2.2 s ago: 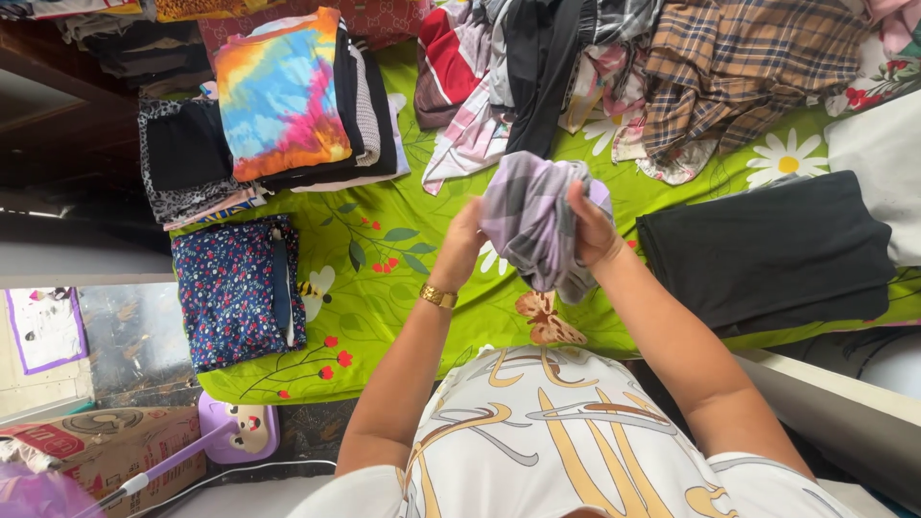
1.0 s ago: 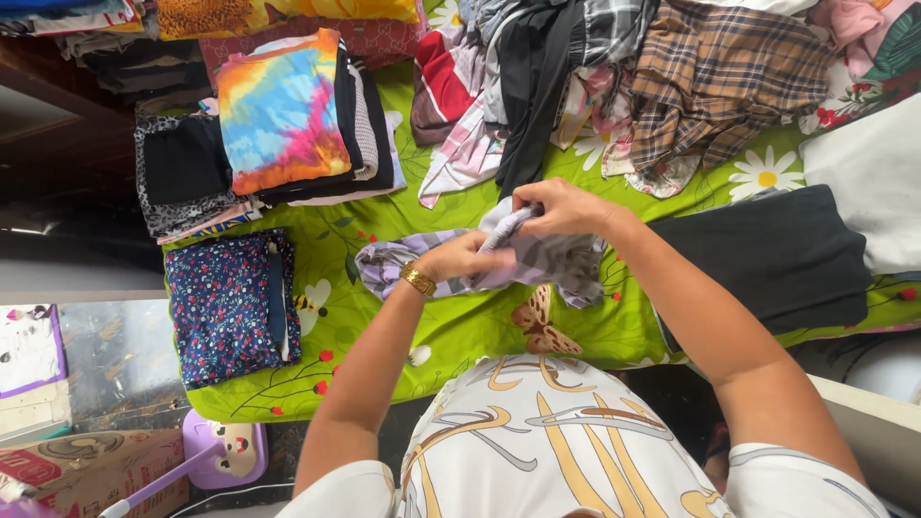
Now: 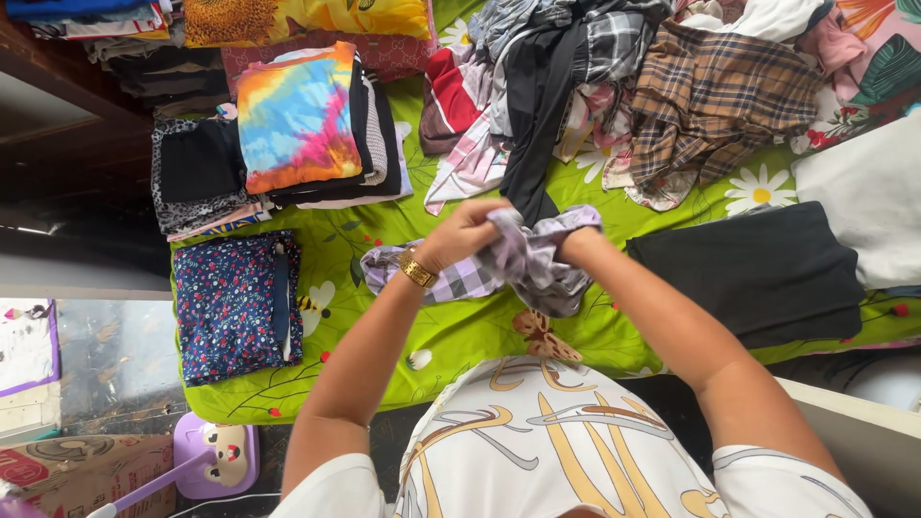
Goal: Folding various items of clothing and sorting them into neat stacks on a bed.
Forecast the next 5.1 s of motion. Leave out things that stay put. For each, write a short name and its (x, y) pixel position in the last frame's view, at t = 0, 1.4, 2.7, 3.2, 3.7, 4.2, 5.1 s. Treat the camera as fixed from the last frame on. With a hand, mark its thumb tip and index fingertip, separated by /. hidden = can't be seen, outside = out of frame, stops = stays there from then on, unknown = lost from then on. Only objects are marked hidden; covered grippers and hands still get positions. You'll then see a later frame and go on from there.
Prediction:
purple and gray checked pants: (515, 262) (504, 270) (495, 186) (490, 195) (491, 199) (511, 189) (504, 210)
left hand: (506, 213)/(516, 216) (456, 219)/(454, 219) (382, 99)/(379, 100) (385, 101)/(369, 70) (355, 88)/(349, 92) (378, 115)/(379, 116) (395, 144)/(400, 135)
right hand: (549, 259)/(547, 250) (545, 248)/(559, 243) (584, 87)/(611, 85) (574, 94)/(565, 99) (540, 175)/(558, 149) (612, 99)/(596, 89) (581, 116)/(597, 100)

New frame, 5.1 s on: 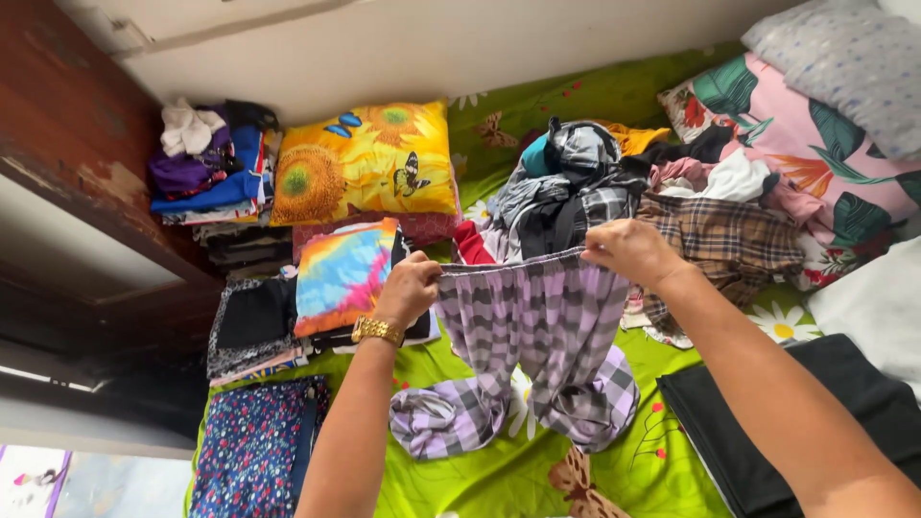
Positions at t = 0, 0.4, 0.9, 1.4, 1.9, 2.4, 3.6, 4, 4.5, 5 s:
purple and gray checked pants: (530, 331) (530, 336) (532, 335) (526, 322) (507, 325) (506, 337) (510, 351) (498, 339) (471, 311) (492, 309)
left hand: (437, 281)/(441, 274) (463, 280)/(449, 280) (524, 290)/(494, 286) (502, 255)/(495, 244) (466, 261)/(464, 240) (486, 272)/(487, 265) (513, 304)/(503, 276) (496, 290)/(491, 289) (438, 252)/(446, 248) (425, 232)/(436, 219)
right hand: (583, 254)/(593, 242) (575, 279)/(535, 277) (525, 272)/(541, 221) (531, 231)/(545, 206) (516, 264)/(527, 230) (512, 281)/(507, 255) (511, 279)/(505, 255) (520, 330)/(514, 316) (533, 350)/(524, 344) (566, 303)/(540, 313)

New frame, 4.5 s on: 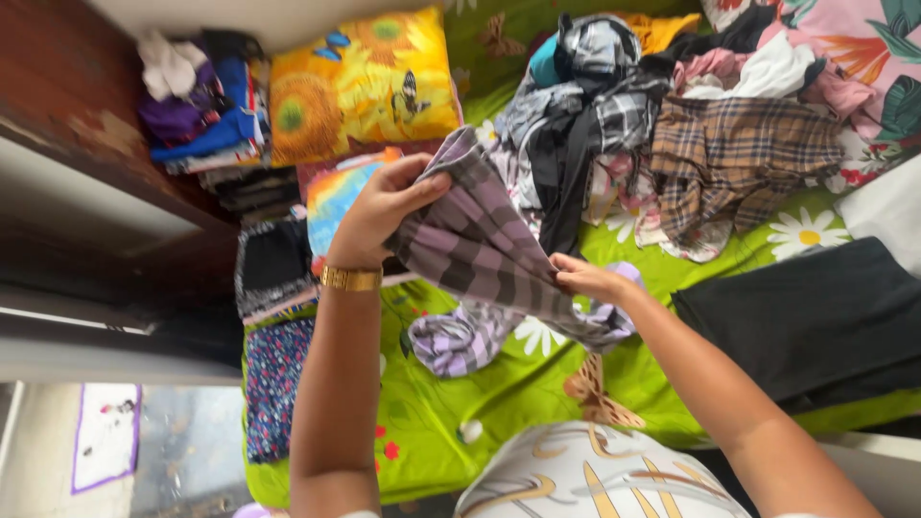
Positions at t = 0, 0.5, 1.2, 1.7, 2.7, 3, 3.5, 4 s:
purple and gray checked pants: (486, 245) (509, 242) (479, 170) (488, 231) (555, 279) (562, 269) (539, 262) (531, 223)
left hand: (443, 182)/(453, 177) (426, 160)/(440, 144) (306, 124)/(282, 86) (325, 180)/(311, 156) (461, 246)/(472, 265) (476, 262)/(521, 258) (442, 219)/(447, 215) (439, 206)/(439, 193)
right hand: (554, 280)/(544, 275) (590, 230)/(561, 243) (625, 164)/(618, 144) (630, 205)/(630, 193) (583, 215)/(569, 220) (594, 198)/(575, 203) (596, 173)/(571, 175) (624, 147)/(590, 153)

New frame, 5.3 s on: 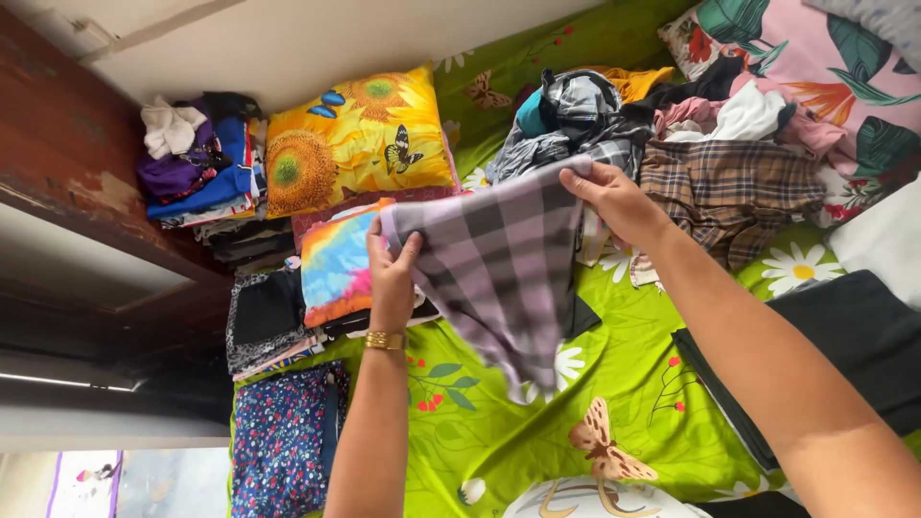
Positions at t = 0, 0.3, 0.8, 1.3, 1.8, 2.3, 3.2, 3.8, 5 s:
purple and gray checked pants: (499, 266) (514, 260) (505, 250) (514, 253) (510, 264) (519, 287) (514, 269) (559, 267) (501, 283)
left hand: (422, 232)/(406, 210) (424, 230)/(414, 205) (418, 230)/(405, 193) (426, 235)/(424, 208) (431, 244)/(431, 227) (436, 256)/(439, 241) (422, 253)/(420, 230) (516, 295)/(524, 277) (430, 242)/(423, 245)
right hand: (566, 174)/(553, 181) (555, 189)/(547, 192) (557, 188)/(551, 178) (575, 170)/(569, 191) (578, 189)/(560, 195) (571, 211)/(563, 214) (573, 196)/(569, 199) (553, 185)/(541, 183) (560, 220)/(553, 216)

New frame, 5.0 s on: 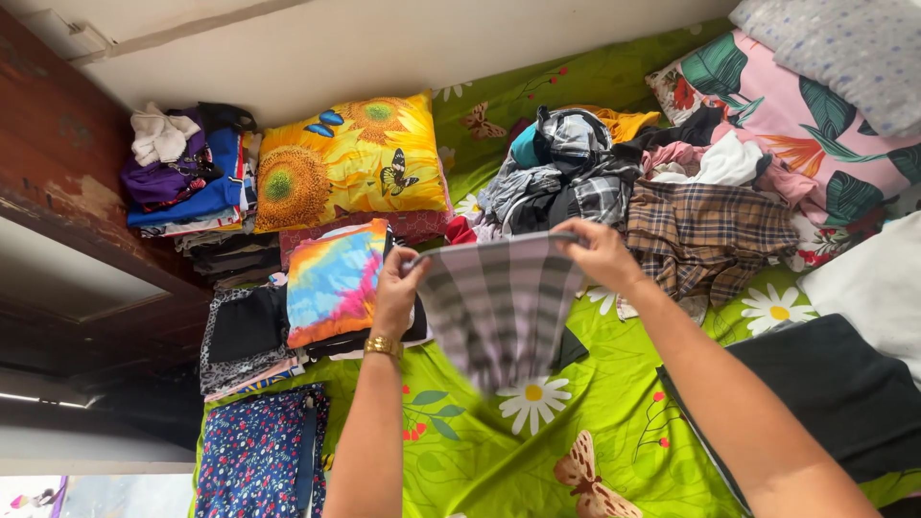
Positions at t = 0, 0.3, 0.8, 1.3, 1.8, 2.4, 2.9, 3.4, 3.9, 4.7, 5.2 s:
purple and gray checked pants: (499, 305) (506, 282) (522, 402) (513, 376) (512, 383) (508, 371) (597, 361) (815, 392) (818, 412) (827, 412) (827, 412)
left hand: (429, 260)/(421, 262) (450, 302)/(445, 296) (489, 467)/(490, 457) (467, 374)/(455, 359) (513, 441)/(517, 454) (507, 393)/(486, 374) (581, 349)/(584, 341) (778, 357)/(781, 338) (734, 419)/(741, 387) (549, 361)/(548, 358) (549, 349)/(548, 349)
right hand: (560, 244)/(554, 240) (572, 288)/(558, 288) (579, 453)/(574, 455) (560, 355)/(561, 339) (560, 416)/(579, 399) (542, 422)/(556, 426) (641, 362)/(599, 368) (868, 422)/(878, 421) (771, 422)/(819, 401) (655, 326)/(657, 319) (636, 322)/(651, 336)

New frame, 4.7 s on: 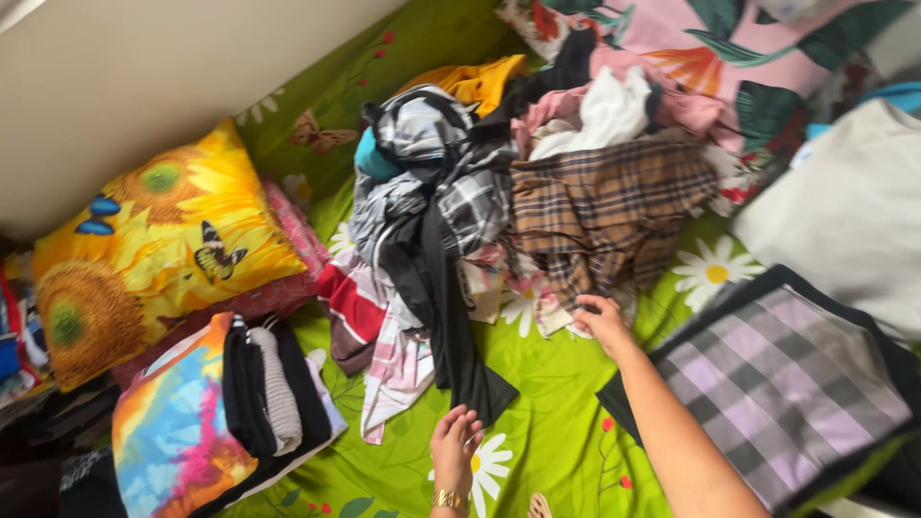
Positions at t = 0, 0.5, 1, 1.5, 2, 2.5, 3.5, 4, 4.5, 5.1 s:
brown plaid garment: (607, 209) (585, 238) (547, 375) (519, 403) (593, 384) stops
white pants: (604, 112) (604, 112) (604, 112) (604, 112) (593, 274) (522, 331) (535, 356) (464, 426) (513, 464) (509, 445)
left hand: (463, 414)/(465, 406) (455, 408)/(459, 401) (484, 443)/(478, 407) (436, 452)/(431, 441) (453, 456)/(456, 447) (471, 431)/(455, 397) (469, 437)/(473, 425) (349, 513)/(362, 482) (429, 464)/(443, 449) (414, 498)/(450, 470)
right hand: (575, 312)/(577, 299) (546, 332)/(566, 345) (510, 486)/(523, 480) (540, 357)/(548, 343) (567, 317)/(561, 295) (462, 423)/(454, 418) (478, 457)/(471, 434) (524, 392)/(498, 371) (465, 470)/(449, 436) (494, 426)/(476, 392)

